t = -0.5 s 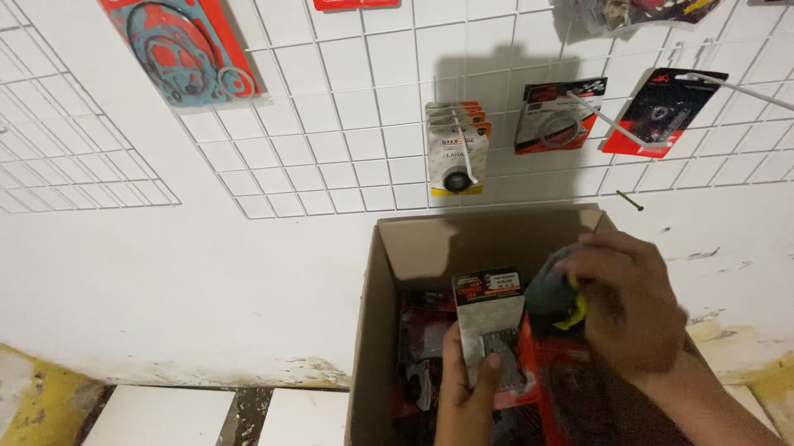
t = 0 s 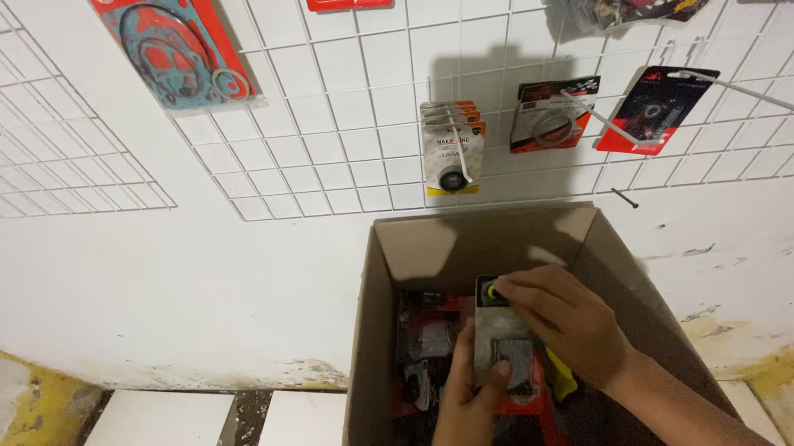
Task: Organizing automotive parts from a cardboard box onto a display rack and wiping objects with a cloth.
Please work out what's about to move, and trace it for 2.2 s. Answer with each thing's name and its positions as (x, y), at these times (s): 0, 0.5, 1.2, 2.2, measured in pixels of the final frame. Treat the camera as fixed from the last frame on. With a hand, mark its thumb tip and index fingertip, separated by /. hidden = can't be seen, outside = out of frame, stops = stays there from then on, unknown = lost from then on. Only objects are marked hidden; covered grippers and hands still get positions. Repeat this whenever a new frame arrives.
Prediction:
gray and yellow cloth: (546, 347) (526, 349) (547, 354) (567, 358)
left hand: (502, 370)/(480, 323) (509, 370)/(484, 329) (499, 367)/(487, 320) (484, 355)/(470, 315)
right hand: (512, 317)/(498, 291) (508, 329)/(493, 311) (518, 318)/(507, 299) (548, 329)/(531, 308)

